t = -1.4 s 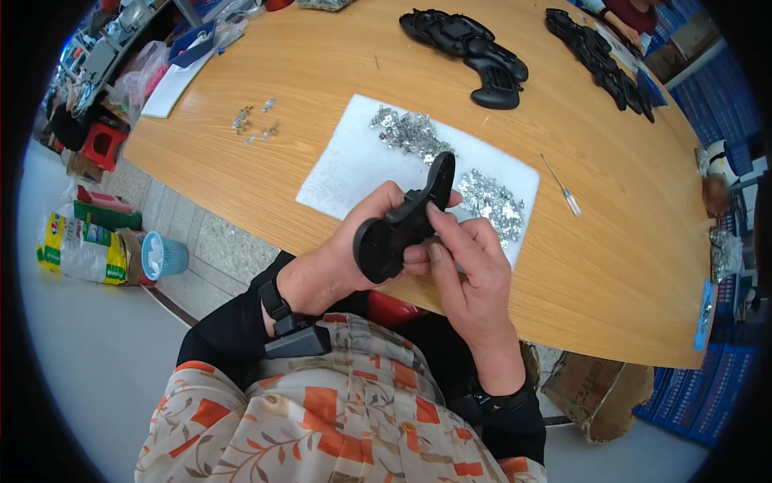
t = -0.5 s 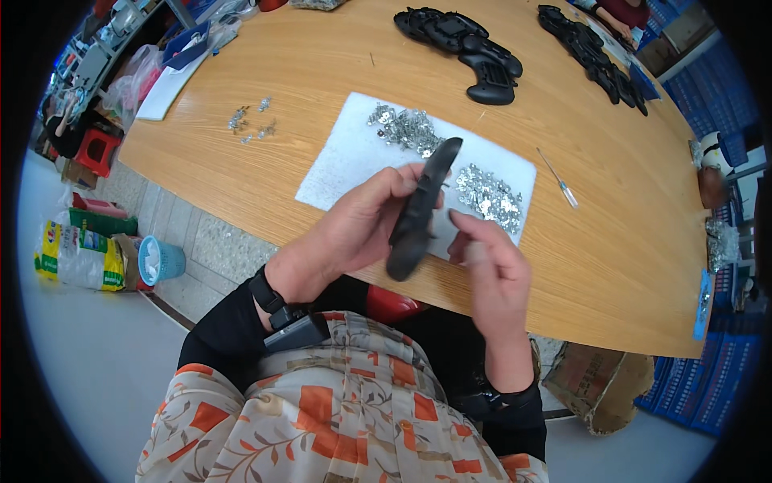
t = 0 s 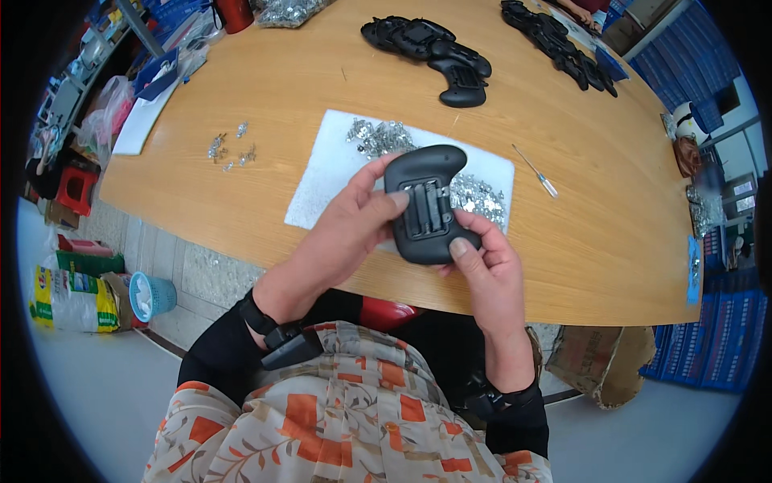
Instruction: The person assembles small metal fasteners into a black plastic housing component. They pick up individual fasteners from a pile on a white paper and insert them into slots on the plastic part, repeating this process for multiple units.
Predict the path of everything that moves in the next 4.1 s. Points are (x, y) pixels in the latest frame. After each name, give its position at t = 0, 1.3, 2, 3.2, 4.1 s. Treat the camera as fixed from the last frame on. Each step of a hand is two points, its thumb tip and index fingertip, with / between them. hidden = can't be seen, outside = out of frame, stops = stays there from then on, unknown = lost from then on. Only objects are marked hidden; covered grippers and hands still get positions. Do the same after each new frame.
black plastic controller housing: (426, 205) (337, 214) (278, 215) (272, 219) (287, 232)
small metal spring contact: hidden hidden (247, 128) (254, 125) (163, 87)
left hand: (402, 195)/(406, 157) (327, 196)/(341, 170) (268, 205)/(280, 172) (269, 207)/(277, 181) (276, 187)/(294, 186)
right hand: (454, 243)/(452, 212) (386, 147)/(378, 141) (261, 119)/(265, 116) (260, 120)/(266, 114) (171, 77)/(171, 71)

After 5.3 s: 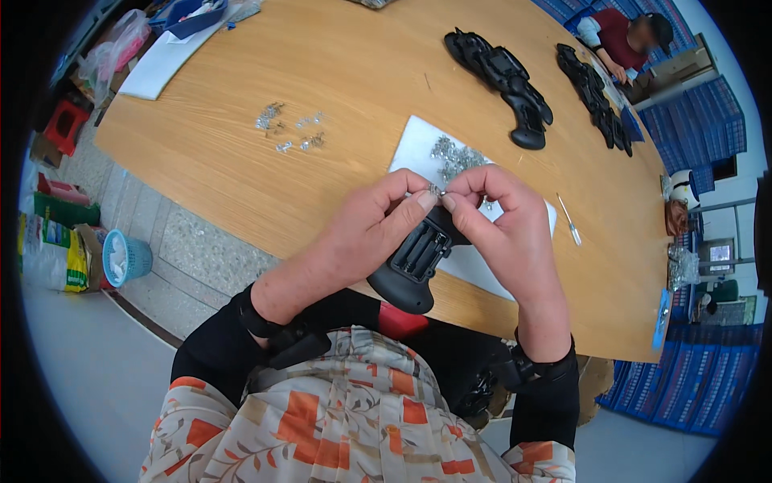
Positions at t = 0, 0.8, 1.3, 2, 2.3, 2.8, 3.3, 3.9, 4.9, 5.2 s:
black plastic controller housing: (417, 254) (411, 252) (423, 248) (414, 250) (416, 248) (427, 242) (435, 247) (404, 224) (539, 360) hidden
small metal spring contact: (438, 193) (426, 229) hidden hidden hidden hidden hidden hidden hidden hidden
left hand: (427, 198)/(435, 205) (411, 218)/(421, 198) (415, 224)/(434, 189) (424, 231)/(437, 190) (413, 224)/(428, 192) (416, 235)/(430, 190) (418, 230)/(437, 188) (409, 213)/(431, 219) (473, 301)/(482, 320) (473, 297)/(476, 296)
right hand: (454, 206)/(456, 198) (435, 237)/(442, 235) (467, 229)/(466, 215) (460, 232)/(452, 226) (468, 230)/(458, 224) (468, 230)/(462, 221) (469, 230)/(464, 221) (434, 224)/(433, 217) (577, 353)/(569, 343) (526, 399)/(535, 393)

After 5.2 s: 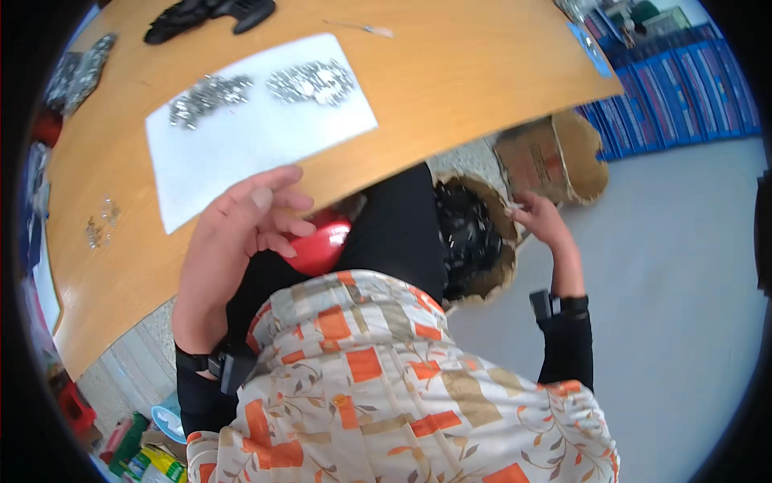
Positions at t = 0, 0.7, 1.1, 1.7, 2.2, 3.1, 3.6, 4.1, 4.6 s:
black plastic controller housing: outside outside outside (179, 59) (191, 140) (198, 177) (197, 184) (187, 186) (187, 190)
tangled clump of metal contacts: hidden hidden hidden hidden hidden hidden (241, 97) (229, 109) (237, 108)
left hand: (265, 186)/(298, 176) (204, 207)/(214, 191) (204, 207)/(214, 189) (182, 180)/(186, 143) (184, 163)/(192, 132) (184, 159)/(174, 136) (183, 166)/(175, 141) (186, 160)/(186, 140) (187, 162)/(188, 143)
right hand: (509, 212)/(516, 198) outside (248, 7)/outside (233, 81)/(232, 23) (254, 117)/(254, 91) (293, 117)/(293, 112) (250, 96)/(255, 89) (240, 107)/(240, 100) (246, 104)/(250, 99)

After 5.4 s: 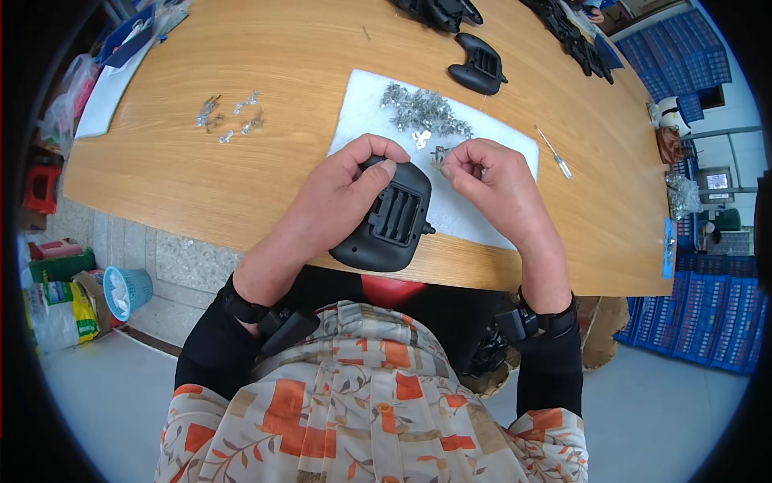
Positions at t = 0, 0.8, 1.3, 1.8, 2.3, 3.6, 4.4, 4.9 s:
black plastic controller housing: (386, 215) (384, 218) (385, 218) (386, 217) (381, 239) (396, 223) stops
small metal contact clip: hidden hidden (474, 178) (473, 175) (417, 172) hidden (436, 199) (426, 203)
left hand: (391, 166)/(402, 163) (388, 174)/(401, 160) (385, 174)/(397, 160) (392, 172)/(402, 162) (408, 167)/(419, 179) (402, 173)/(410, 168) stops
right hand: (450, 172)/(456, 171) (512, 182)/(512, 174) (481, 182)/(482, 174) (477, 181)/(479, 176) (422, 181)/(425, 168) (439, 241)/(424, 202) (449, 208)/(449, 199) (435, 212)/(440, 209)

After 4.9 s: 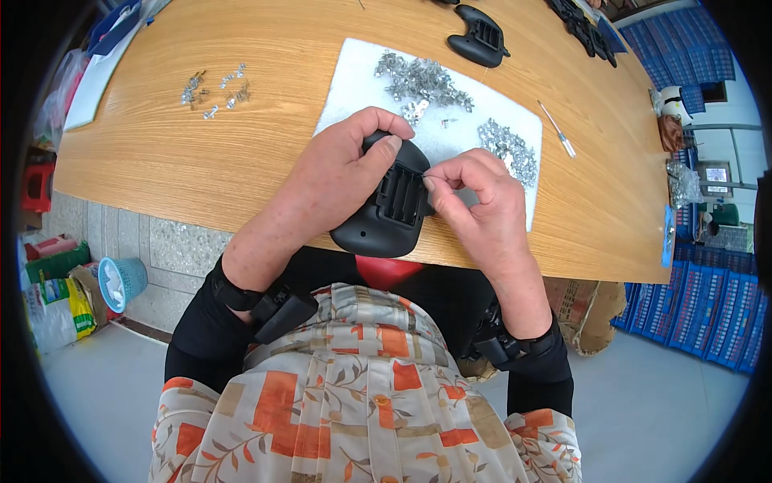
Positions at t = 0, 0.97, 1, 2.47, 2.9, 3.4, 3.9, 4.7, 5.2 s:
black plastic controller housing: (388, 197) (385, 199) (384, 198) (409, 217) (366, 205) (342, 179) (376, 207) (420, 174) (354, 162)
left hand: (395, 143)/(404, 138) (393, 146)/(402, 141) (392, 145)/(401, 140) (401, 178)/(406, 149) (386, 164)/(401, 160) (380, 156)/(411, 129) (415, 174)/(432, 151) (395, 134)/(386, 89) (331, 121)/(335, 99)
right hand: (433, 186)/(439, 184) (433, 209)/(428, 181) (433, 199)/(429, 179) (440, 210)/(427, 200) (393, 162)/(392, 160) (449, 178)/(431, 170) (415, 162)/(413, 159) (445, 212)/(439, 168) (471, 145)/(472, 134)

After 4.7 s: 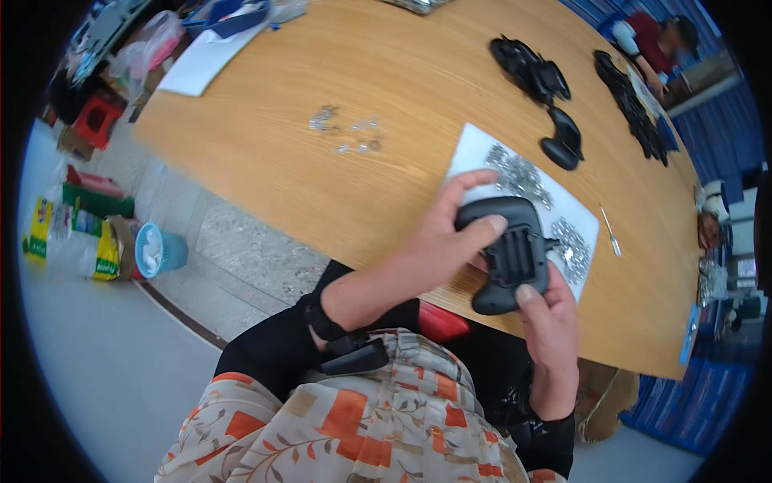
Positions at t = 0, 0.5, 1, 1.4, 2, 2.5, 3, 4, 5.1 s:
black plastic controller housing: (507, 254) (454, 231) (455, 232) (456, 229) (473, 259) (480, 258) (473, 255) (461, 259) (484, 274)
small metal spring contact: (530, 213) (530, 213) (530, 213) (522, 215) (508, 222) (506, 218) (515, 216) (480, 242) hidden
left hand: (498, 220)/(492, 179) (444, 194)/(447, 175) (442, 197)/(446, 181) (448, 198)/(458, 190) (499, 229)/(493, 223) (499, 215)/(496, 222) (484, 211)/(495, 206) (469, 238)/(486, 204) (481, 252)/(497, 217)
right hand: (518, 286)/(518, 251) (542, 234)/(544, 226) (539, 219)/(540, 209) (527, 225)/(528, 218) (521, 230)/(520, 214) (514, 227)/(515, 223) (519, 225)/(516, 220) (492, 251)/(496, 244) (517, 247)/(513, 244)

